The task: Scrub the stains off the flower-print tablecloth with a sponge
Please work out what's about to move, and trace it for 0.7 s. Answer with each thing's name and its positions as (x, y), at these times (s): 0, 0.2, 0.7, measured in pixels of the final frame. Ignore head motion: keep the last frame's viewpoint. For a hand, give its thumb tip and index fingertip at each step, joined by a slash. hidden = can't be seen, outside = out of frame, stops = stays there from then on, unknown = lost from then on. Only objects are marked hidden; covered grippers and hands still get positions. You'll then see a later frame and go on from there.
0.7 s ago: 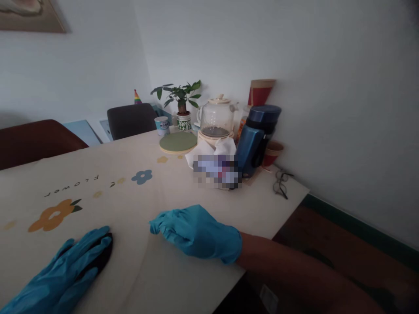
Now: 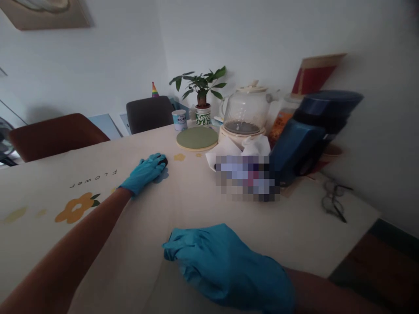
dark scrubbing sponge: (162, 163) (162, 155) (170, 199)
left hand: (166, 162)/(167, 156) (163, 153)/(164, 152) (168, 205)/(175, 193)
right hand: (177, 263)/(172, 266) (178, 259)/(170, 260) (195, 220)/(178, 218)

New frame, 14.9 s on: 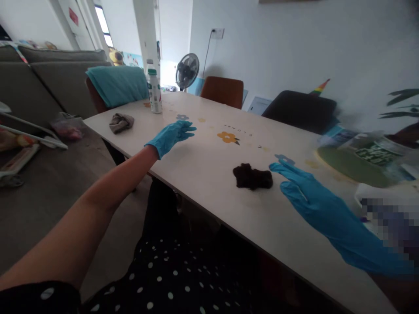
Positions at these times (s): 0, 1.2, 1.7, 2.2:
dark scrubbing sponge: (252, 177) (211, 163) (164, 131) (208, 161)
left hand: (183, 121)/(191, 125) (135, 115)/(134, 120) unknown
right hand: (282, 183)/(271, 164) (206, 164)/(201, 156) (163, 124)/(166, 130) (206, 163)/(204, 152)

